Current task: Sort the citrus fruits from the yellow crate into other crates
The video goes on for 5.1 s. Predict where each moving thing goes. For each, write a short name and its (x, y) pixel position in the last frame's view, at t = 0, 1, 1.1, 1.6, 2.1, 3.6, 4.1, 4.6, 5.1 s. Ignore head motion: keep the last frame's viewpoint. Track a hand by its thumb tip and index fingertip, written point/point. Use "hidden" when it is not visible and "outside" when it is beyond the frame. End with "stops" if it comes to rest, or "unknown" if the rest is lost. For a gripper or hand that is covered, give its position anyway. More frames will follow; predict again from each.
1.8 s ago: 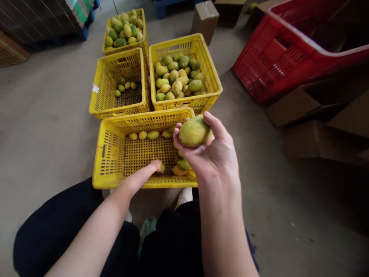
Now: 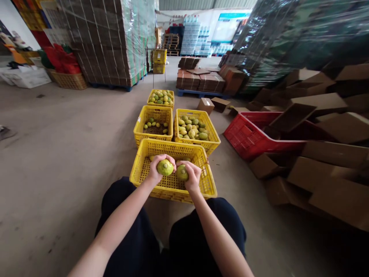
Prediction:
yellow-green oval citrus: (183, 172) (183, 161) (183, 161) (179, 159) (183, 152) (184, 159) (184, 161) (182, 162) (183, 165)
round light yellow-green citrus: (165, 167) (163, 154) (162, 155) (164, 157) (164, 151) (164, 150) (160, 158) (160, 155) (162, 159)
left hand: (166, 156)/(171, 164) (154, 147)/(169, 153) (153, 147)/(168, 155) (157, 147)/(166, 155) (169, 158)/(161, 145) (158, 148)/(162, 147) (156, 146)/(166, 151) (155, 145)/(162, 148) (159, 147)/(164, 150)
right hand: (185, 163)/(177, 167) (188, 151)/(178, 157) (188, 151)/(177, 157) (181, 150)/(177, 155) (176, 158)/(189, 150) (192, 148)/(179, 152) (191, 148)/(181, 153) (189, 150)/(180, 154) (188, 152)/(180, 157)

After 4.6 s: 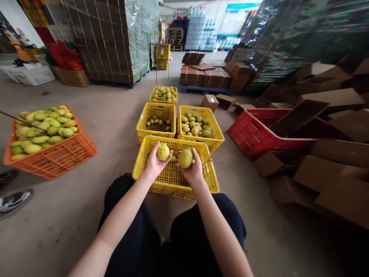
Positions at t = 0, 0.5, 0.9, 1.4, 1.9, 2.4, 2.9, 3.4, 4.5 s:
yellow-green oval citrus: (185, 158) (185, 161) (186, 165) (183, 156) (185, 156) (185, 156) (187, 156) (196, 160) (206, 160)
round light yellow-green citrus: (163, 152) (164, 155) (169, 161) (164, 152) (167, 148) (168, 150) (169, 151) (165, 155) (163, 160)
left hand: (158, 141)/(164, 145) (161, 143)/(166, 147) (168, 148)/(173, 157) (158, 144)/(166, 144) (160, 143)/(171, 143) (164, 144)/(168, 143) (166, 146)/(165, 143) (163, 146)/(171, 147) (164, 150)/(169, 151)
right hand: (192, 147)/(183, 151) (191, 149)/(182, 154) (188, 153)/(181, 159) (187, 153)/(183, 149) (189, 149)/(183, 149) (186, 150)/(185, 150) (189, 158)/(190, 149) (201, 152)/(192, 149) (210, 150)/(205, 149)

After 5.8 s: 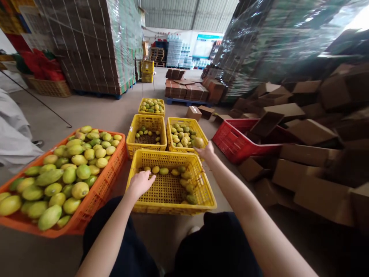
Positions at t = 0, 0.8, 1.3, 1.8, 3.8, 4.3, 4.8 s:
bumpy green citrus: (191, 199) (191, 199) (189, 196) (187, 192) (219, 167) (216, 161) (200, 167)
large wrinkled yellow citrus: hidden (189, 205) (189, 205) (189, 205) hidden (172, 169) (177, 163)
left hand: (154, 176)/(151, 178) (162, 197)/(163, 197) unknown
right hand: (203, 138)/(196, 139) (211, 158)/(210, 157) (227, 160)/(227, 160) (220, 159)/(220, 159) (223, 155)/(221, 157) (221, 153)/(220, 155) (199, 162)/(199, 162)

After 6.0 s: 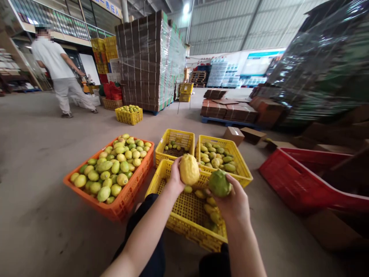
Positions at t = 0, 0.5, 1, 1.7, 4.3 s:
bumpy green citrus: (220, 183) (209, 176) (206, 178) (207, 175) hidden
large wrinkled yellow citrus: (189, 169) (186, 171) (184, 169) (184, 169) (196, 178)
left hand: (182, 156)/(193, 158) (182, 156)/(183, 160) stops
right hand: (222, 174)/(221, 174) (212, 167)/(210, 168) (211, 168)/(206, 170) (215, 164)/(206, 168) (186, 182)/(204, 166)

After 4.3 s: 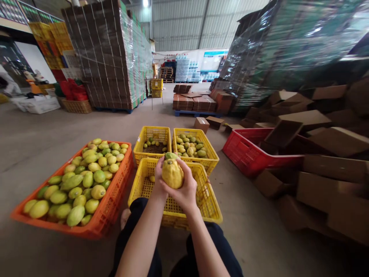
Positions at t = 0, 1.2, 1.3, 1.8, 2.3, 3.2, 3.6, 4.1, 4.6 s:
large wrinkled yellow citrus: (172, 173) (178, 174) (179, 172) (185, 174) (187, 173) (184, 175) (182, 175) (188, 170) (186, 174)
right hand: (164, 180)/(178, 160) (185, 165)/(180, 162) (188, 163)/(182, 162) (194, 166)/(185, 165) (196, 164)/(190, 163) (194, 163)/(184, 162) (190, 165)/(184, 166) (195, 163)/(186, 162) (193, 164)/(185, 158)

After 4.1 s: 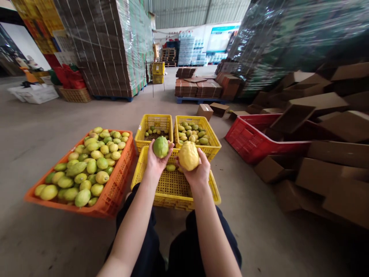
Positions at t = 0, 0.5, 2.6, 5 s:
large wrinkled yellow citrus: (189, 155) (187, 160) (187, 171) (202, 133)
small smooth yellow lemon: hidden hidden (158, 167) (172, 188)
left hand: (155, 141)/(163, 137) (155, 140)/(162, 136) (156, 189)/(155, 183) (175, 187)/(170, 185)
right hand: (197, 148)/(187, 147) (195, 150)/(186, 144) (194, 154)/(190, 154) (206, 179)/(206, 178)

